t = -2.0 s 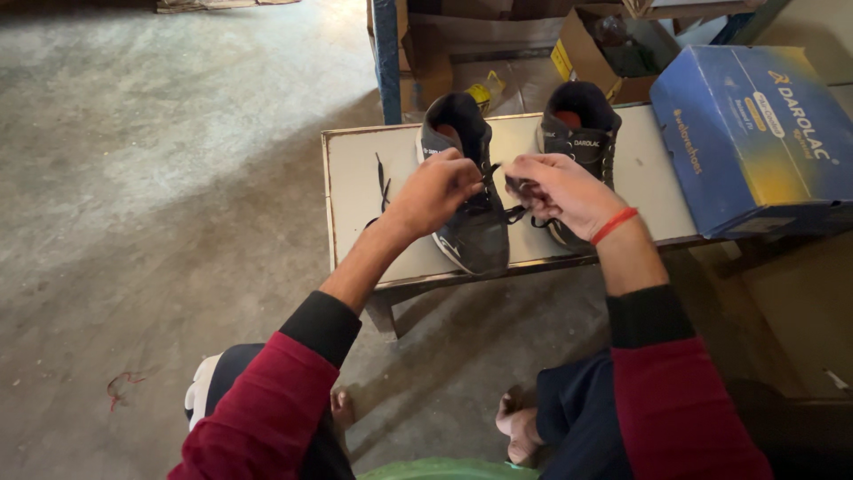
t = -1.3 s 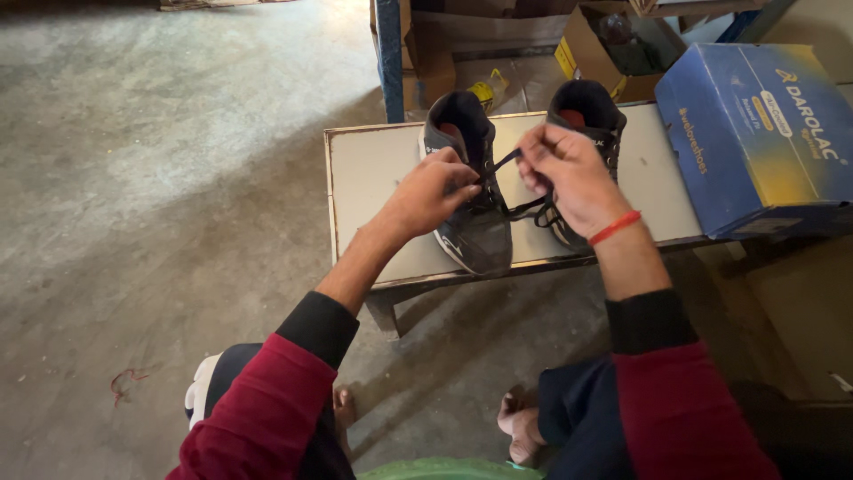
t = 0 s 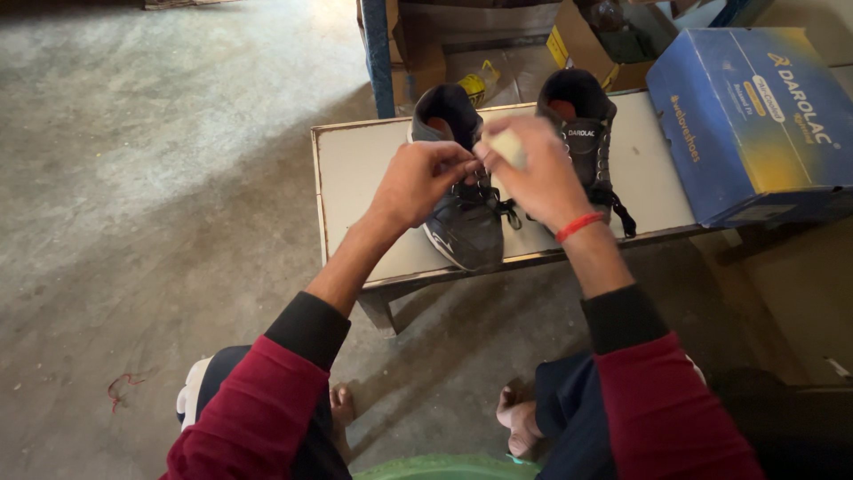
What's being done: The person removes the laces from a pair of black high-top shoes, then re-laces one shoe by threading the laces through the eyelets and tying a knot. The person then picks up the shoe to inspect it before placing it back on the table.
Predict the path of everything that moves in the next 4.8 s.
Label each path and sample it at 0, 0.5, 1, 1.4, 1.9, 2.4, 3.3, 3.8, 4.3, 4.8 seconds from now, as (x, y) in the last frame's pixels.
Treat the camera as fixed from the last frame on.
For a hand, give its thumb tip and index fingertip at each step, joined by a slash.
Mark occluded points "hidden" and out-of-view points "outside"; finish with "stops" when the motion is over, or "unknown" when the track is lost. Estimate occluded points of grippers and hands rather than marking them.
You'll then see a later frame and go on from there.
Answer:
black shoelace: (490, 187) (497, 141) (454, 114) (436, 114) (409, 208) (432, 241) (476, 184) (476, 187) (485, 184) (482, 181)
left hand: (469, 166)/(470, 166) (473, 159)/(469, 162) (322, 80)/(330, 85) (251, 90)/(266, 101) (344, 136)/(331, 130) (467, 185)/(461, 174) (454, 189)/(458, 178) (439, 184)/(424, 179) (398, 170)/(380, 172) (367, 196)/(361, 190)
right hand: (483, 149)/(492, 132) (522, 114)/(524, 121) (523, 124)/(522, 135) (544, 119)/(544, 119) (487, 190)/(467, 190) (483, 197)/(496, 192) (513, 148)/(515, 152) (598, 96)/(584, 101) (719, 98)/(745, 84) (621, 118)/(631, 99)

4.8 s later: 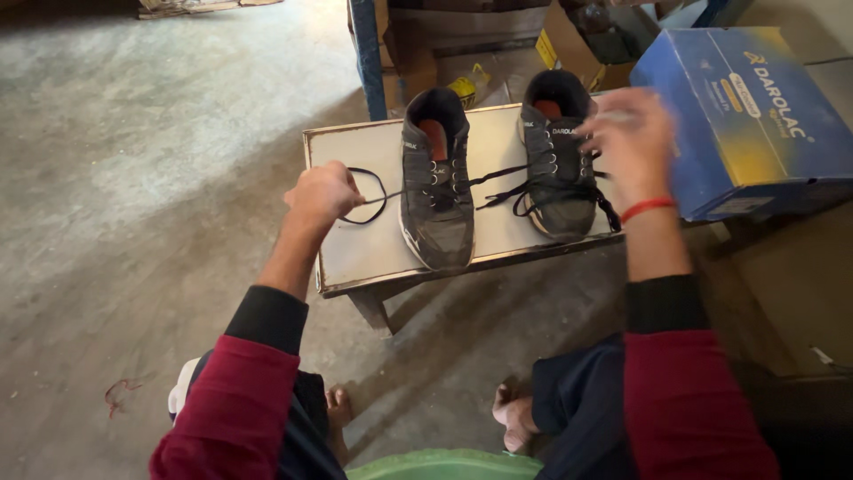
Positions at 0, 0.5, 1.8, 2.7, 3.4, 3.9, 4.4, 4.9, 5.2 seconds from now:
black shoelace: (469, 183) (470, 183) (475, 181) (469, 186) (463, 185) (470, 188) (464, 189) (443, 178) (438, 165)
left hand: (358, 200)/(352, 194) (436, 187)/(414, 168) (422, 178)/(428, 173) (442, 194)/(441, 200) (433, 190)/(426, 185) (454, 190)/(441, 185) (447, 189)/(440, 187) (449, 183)/(439, 188) (427, 158)/(426, 168)
right hand: (600, 119)/(608, 101) (479, 190)/(472, 185) (508, 157)/(503, 147) (494, 170)/(491, 162) (483, 178)/(481, 172) (481, 193)/(481, 188) (481, 190)/(483, 186) (448, 186)/(444, 174) (451, 181)/(452, 182)

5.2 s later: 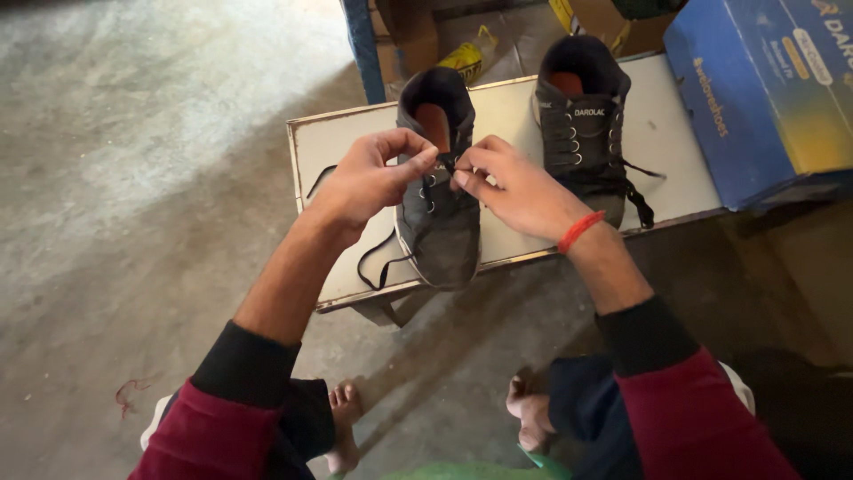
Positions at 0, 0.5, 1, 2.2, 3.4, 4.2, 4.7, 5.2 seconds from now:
black shoelace: (445, 163) (450, 161) (435, 139) (466, 149) (469, 134) (459, 122) (358, 204) (378, 241)
left hand: (431, 156)/(431, 166) (443, 146)/(439, 148) (413, 132)/(411, 147) (468, 148)/(462, 137) (462, 145)/(462, 127) (440, 150)/(445, 110) (323, 97)/(321, 99) (401, 160)/(388, 143)
right hand: (460, 181)/(462, 180) (459, 160)/(464, 174) (476, 166)/(477, 166) (474, 151)/(474, 144) (468, 143)/(472, 140) (469, 128)/(465, 130) (489, 150)/(494, 148) (445, 330)/(458, 321)

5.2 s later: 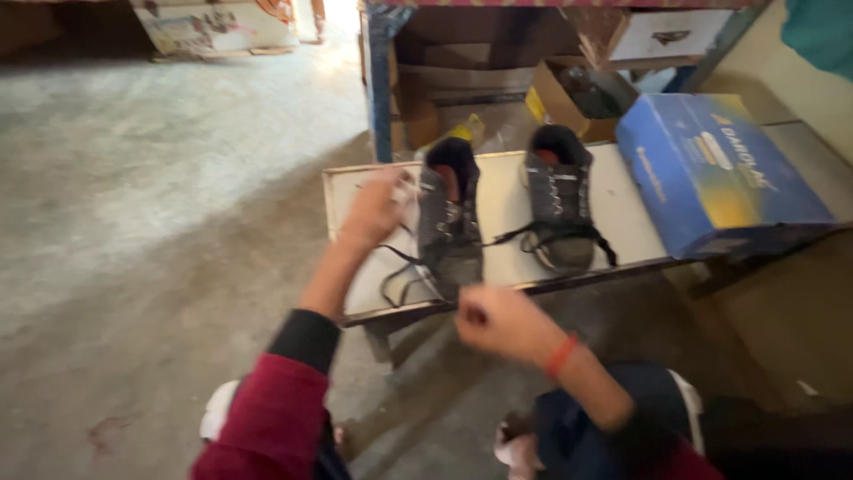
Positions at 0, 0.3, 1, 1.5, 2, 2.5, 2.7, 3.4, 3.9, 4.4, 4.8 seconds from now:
black shoelace: (397, 260) (375, 218) (381, 218) (379, 224) (378, 220) (418, 261) (437, 235) (497, 211) (517, 208) (506, 222) (445, 221)
left hand: (421, 194)/(410, 180) (450, 247)/(437, 232) (445, 240)/(440, 230) (444, 239)/(442, 231) (447, 234)/(442, 225) (441, 218)/(437, 207) (420, 217)/(421, 210) (417, 222)/(413, 215) (414, 222)/(414, 214) (411, 220)/(414, 212) (442, 231)/(431, 222)
right hand: (459, 329)/(468, 323) (459, 477)/(463, 470) outside outside/(456, 479) (459, 441)/(453, 437) (464, 233)/(460, 220) (470, 244)/(467, 228) (550, 182)/(549, 176) (703, 146)/(704, 144) (616, 163)/(604, 137) (457, 226)/(454, 217)

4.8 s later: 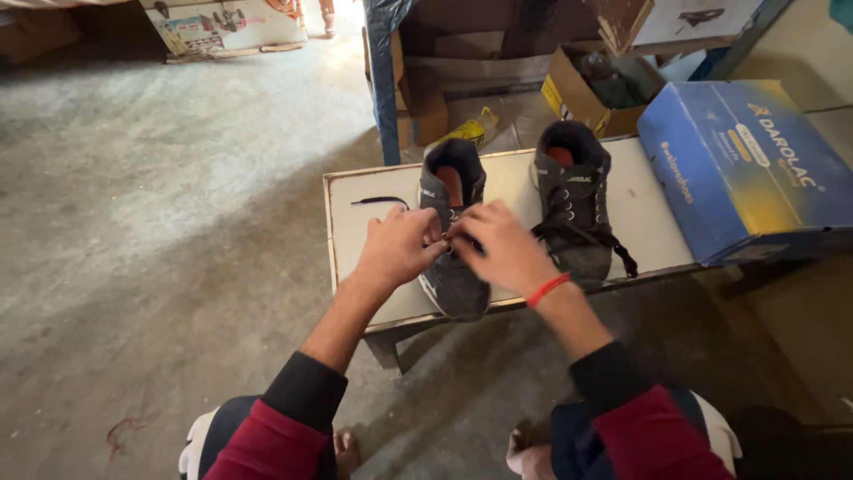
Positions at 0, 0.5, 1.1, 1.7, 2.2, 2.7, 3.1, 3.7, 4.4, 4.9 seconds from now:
black shoelace: (445, 240) (448, 244) (445, 242) (415, 231) (386, 236) (423, 236) (405, 233) (375, 237) (403, 232) (384, 225)
left hand: (442, 249)/(431, 240) (450, 252)/(444, 242) (436, 244)/(430, 237) (386, 222)/(379, 213) (456, 255)/(447, 243) (407, 237)/(399, 229) (382, 228)/(374, 222) (450, 258)/(437, 243) (389, 232)/(385, 226) (359, 215)/(353, 205)
right hand: (457, 246)/(454, 236) (461, 252)/(455, 238) (467, 260)/(462, 238) (471, 256)/(470, 242) (479, 255)/(472, 230) (481, 259)/(474, 237) (477, 258)/(471, 239) (468, 250)/(470, 239) (466, 259)/(466, 237) (494, 247)/(485, 228)

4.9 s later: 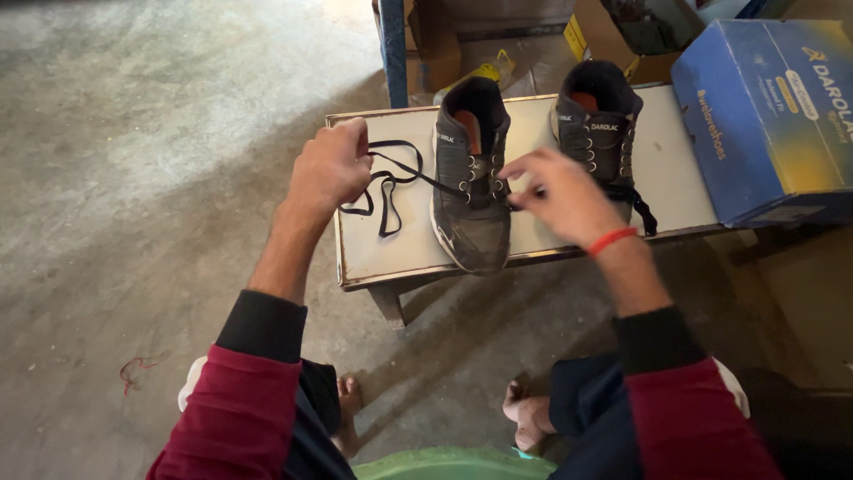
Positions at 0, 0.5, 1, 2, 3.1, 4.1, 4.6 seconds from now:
black shoelace: (393, 173) (379, 188) (424, 183) (374, 194) (400, 180) (371, 190) (371, 190)
left hand: (367, 162)/(361, 151) (455, 209)/(454, 189) (407, 181)/(405, 176) (458, 211)/(455, 188) (417, 181)/(400, 163) (470, 206)/(465, 153) (466, 213)/(463, 157)
right hand: (511, 200)/(503, 180) (499, 214)/(488, 188) (494, 216)/(485, 190) (496, 215)/(486, 190) (523, 162)/(519, 140) (488, 156)/(477, 133) (477, 162)/(475, 160)

